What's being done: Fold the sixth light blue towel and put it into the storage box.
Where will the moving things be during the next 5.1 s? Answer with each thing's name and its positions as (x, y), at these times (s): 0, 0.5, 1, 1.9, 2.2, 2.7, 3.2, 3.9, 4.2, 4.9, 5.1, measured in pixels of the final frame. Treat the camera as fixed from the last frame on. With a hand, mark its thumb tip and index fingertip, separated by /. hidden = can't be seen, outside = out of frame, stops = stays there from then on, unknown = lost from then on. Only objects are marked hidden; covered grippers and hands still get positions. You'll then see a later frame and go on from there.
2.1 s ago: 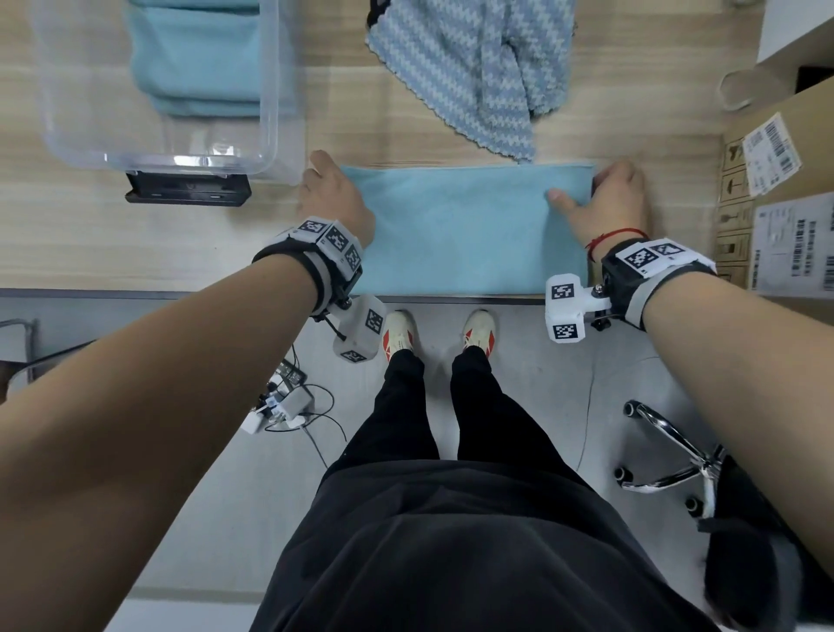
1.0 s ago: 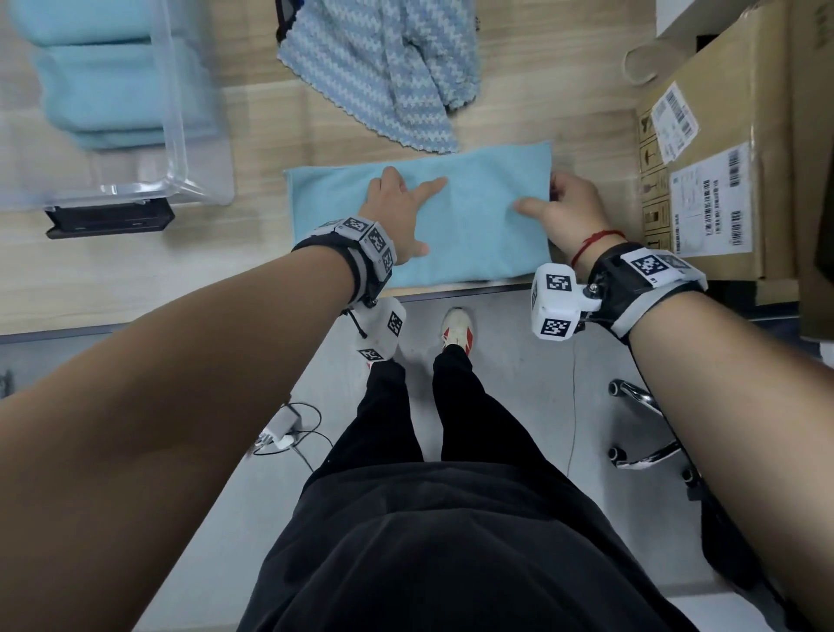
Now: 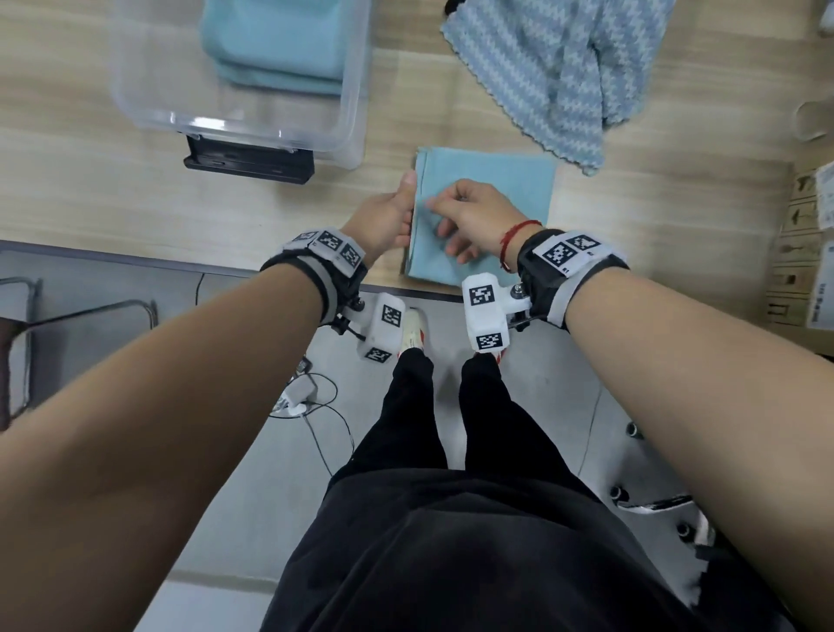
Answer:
light blue towel: (482, 212) (468, 220) (486, 244) (502, 237) (503, 226) (502, 223) (511, 227) outside outside outside outside
left hand: (414, 171)/(429, 210) (414, 225)/(398, 200) (456, 288)/(466, 261) (461, 231)/(447, 238) (462, 205)/(439, 226) (455, 199)/(421, 197) (464, 199)/(448, 195) outside outside outside outside
right hand: (428, 200)/(437, 212) (483, 240)/(486, 230) (522, 319)/(503, 279) (540, 265)/(550, 252) (555, 210)/(555, 223) (546, 208)/(575, 209) (555, 214)/(568, 209) outside outside outside outside

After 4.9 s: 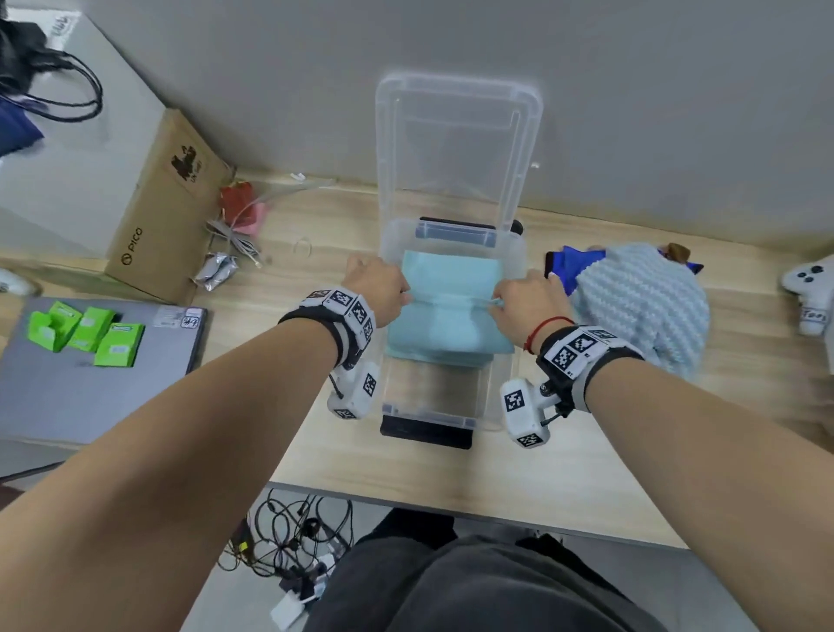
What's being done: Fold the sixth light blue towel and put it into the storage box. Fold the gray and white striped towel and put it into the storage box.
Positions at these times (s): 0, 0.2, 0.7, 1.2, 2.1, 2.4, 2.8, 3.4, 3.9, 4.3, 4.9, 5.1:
light blue towel: (447, 327) (442, 329) (442, 329) (447, 333) (497, 343) stops
gray and white zigzag striped towel: (644, 306) (644, 306) (644, 306) (644, 306) (644, 306) (644, 306) (648, 321) (695, 320) (697, 326) (714, 385) (721, 503) (708, 476)
left hand: (404, 289)/(388, 308) (401, 296)/(394, 302) (397, 299)/(408, 294) (407, 326)/(436, 331) (525, 270)/(545, 289) (606, 302)/(617, 311) (661, 339)/(642, 319) (715, 260)/(682, 284) (708, 307)/(715, 304) (658, 357)/(667, 306) (724, 490)/(710, 468) (706, 464)/(686, 440)
right hand: (494, 301)/(501, 300) (499, 315)/(504, 314) (502, 332)/(502, 327) (484, 332)/(487, 343) (618, 284)/(600, 283) (700, 331)/(691, 315) (693, 360)/(718, 334) (718, 322)/(755, 322) (724, 289)/(715, 281) (735, 367)/(778, 372) (758, 445)/(800, 455) (748, 480)/(775, 459)

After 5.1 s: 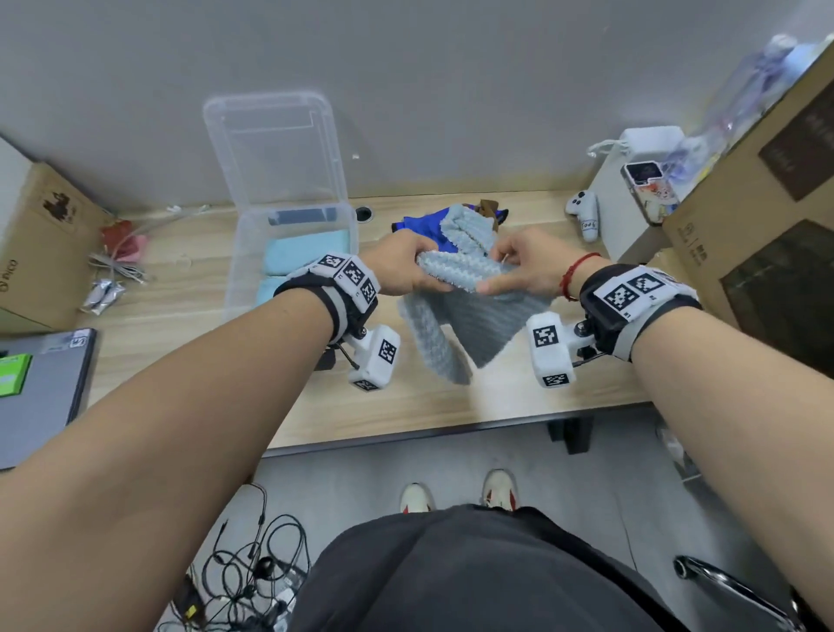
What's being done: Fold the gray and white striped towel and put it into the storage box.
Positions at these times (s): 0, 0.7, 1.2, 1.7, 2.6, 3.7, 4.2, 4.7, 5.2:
gray and white zigzag striped towel: (467, 306) (469, 301) (486, 208) (475, 325) (483, 358) (486, 361) (501, 353) (460, 358) (459, 361)
left hand: (452, 291)/(438, 281) (443, 283)/(414, 279) (433, 189)/(419, 191) (438, 346)/(433, 347) (433, 328)/(422, 331) (490, 371)/(486, 360) (496, 364)/(496, 354) (436, 372)/(435, 364) (442, 370)/(431, 370)
right hand: (473, 289)/(494, 276) (520, 248)/(521, 251) (576, 152)/(567, 191) (548, 327)/(553, 349) (544, 331)/(545, 340) (534, 359)/(543, 364) (542, 340)/(545, 330) (461, 347)/(465, 338) (454, 347)/(456, 347)

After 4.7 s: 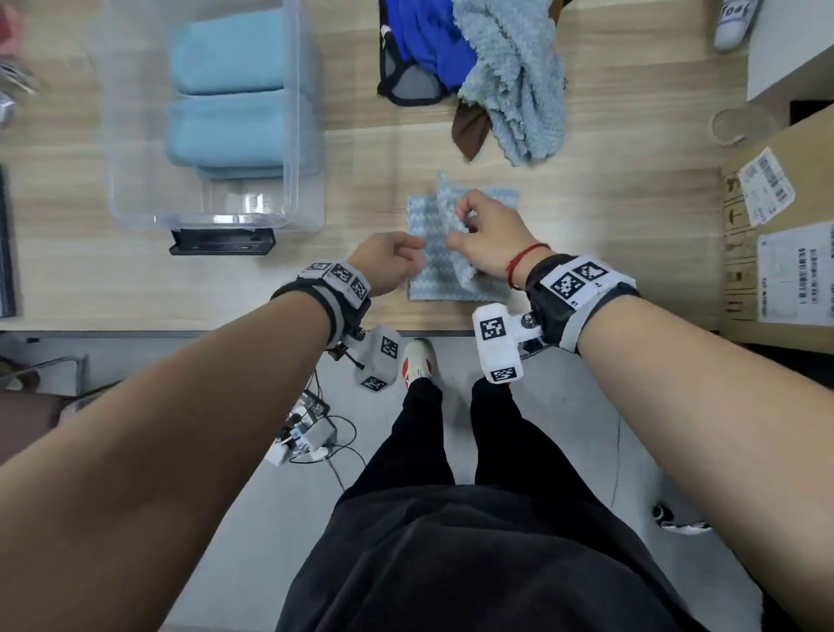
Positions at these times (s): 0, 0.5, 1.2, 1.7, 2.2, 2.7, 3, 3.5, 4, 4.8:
gray and white zigzag striped towel: (452, 248) (454, 248) (459, 245) (465, 261) (465, 259) (466, 249) (467, 252) (475, 259) (384, 166) (243, 197)
left hand: (417, 263)/(421, 250) (426, 262)/(412, 258) (457, 297)/(445, 261) (443, 335)/(447, 281) (433, 273)/(435, 258) (438, 227)/(408, 250) (437, 228)/(415, 225) (443, 238)/(436, 229) (326, 138)/(327, 143) (163, 167)/(137, 172)
right hand: (451, 237)/(458, 224) (442, 235)/(446, 233) (486, 319)/(475, 273) (490, 301)/(495, 288) (487, 315)/(487, 276) (502, 230)/(518, 255) (495, 237)/(514, 226) (502, 239)/(508, 233) (412, 133)/(436, 127) (245, 158)/(259, 154)

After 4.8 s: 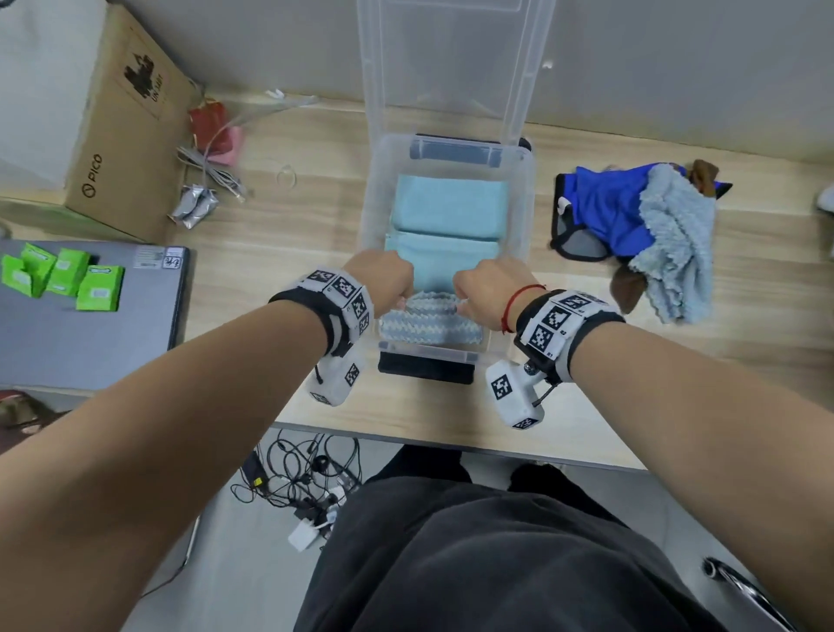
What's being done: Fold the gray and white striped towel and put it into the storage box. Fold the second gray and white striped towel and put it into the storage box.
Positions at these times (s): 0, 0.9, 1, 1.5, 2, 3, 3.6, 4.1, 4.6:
gray and white zigzag striped towel: (431, 319) (435, 322) (434, 322) (456, 328) stops
fluffy gray and white striped towel: (678, 242) (678, 242) (678, 242) (678, 242) (667, 236) (651, 247) (653, 304) (689, 349) (654, 369)
left hand: (392, 295)/(387, 305) (381, 313)/(418, 319) (387, 314)/(419, 318) (433, 225)/(458, 255) (627, 234)/(636, 236) (701, 233)/(666, 249) (714, 298)/(684, 307) (702, 314)/(700, 327) (591, 352)/(597, 351)
right hand: (462, 297)/(469, 292) (489, 315)/(455, 320) (488, 319)/(455, 321) (544, 237)/(506, 253) (714, 259)/(705, 240) (690, 311)/(698, 300) (718, 340)/(721, 294) (766, 390)/(804, 373) (802, 433)/outside

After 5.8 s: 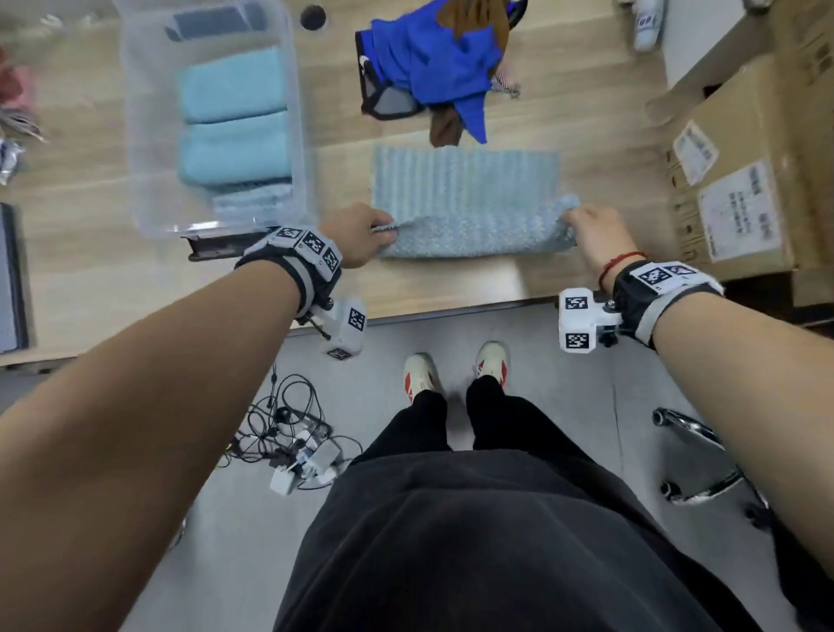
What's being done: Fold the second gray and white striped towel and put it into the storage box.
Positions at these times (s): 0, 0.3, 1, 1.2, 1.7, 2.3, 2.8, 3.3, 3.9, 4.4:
fluffy gray and white striped towel: (469, 205) (468, 223) (468, 210) (475, 210) (490, 230) (439, 228) (437, 227) (441, 229) (448, 269) (448, 252)
left hand: (394, 233)/(382, 246) (399, 234)/(379, 246) (393, 175)/(379, 164) (403, 182)/(396, 158) (487, 262)/(492, 241) (402, 264)/(404, 253) (417, 252)/(400, 253) (404, 263)/(425, 257) (437, 337)/(432, 289) (415, 258)/(401, 267)
right hand: (565, 219)/(557, 231) (554, 224)/(547, 236) (546, 191)/(562, 189) (521, 214)/(548, 223) (549, 233)/(560, 224) (451, 213)/(457, 208) (427, 214)/(428, 224) (458, 299)/(458, 255) (482, 295)/(480, 282) (493, 250)/(490, 237)

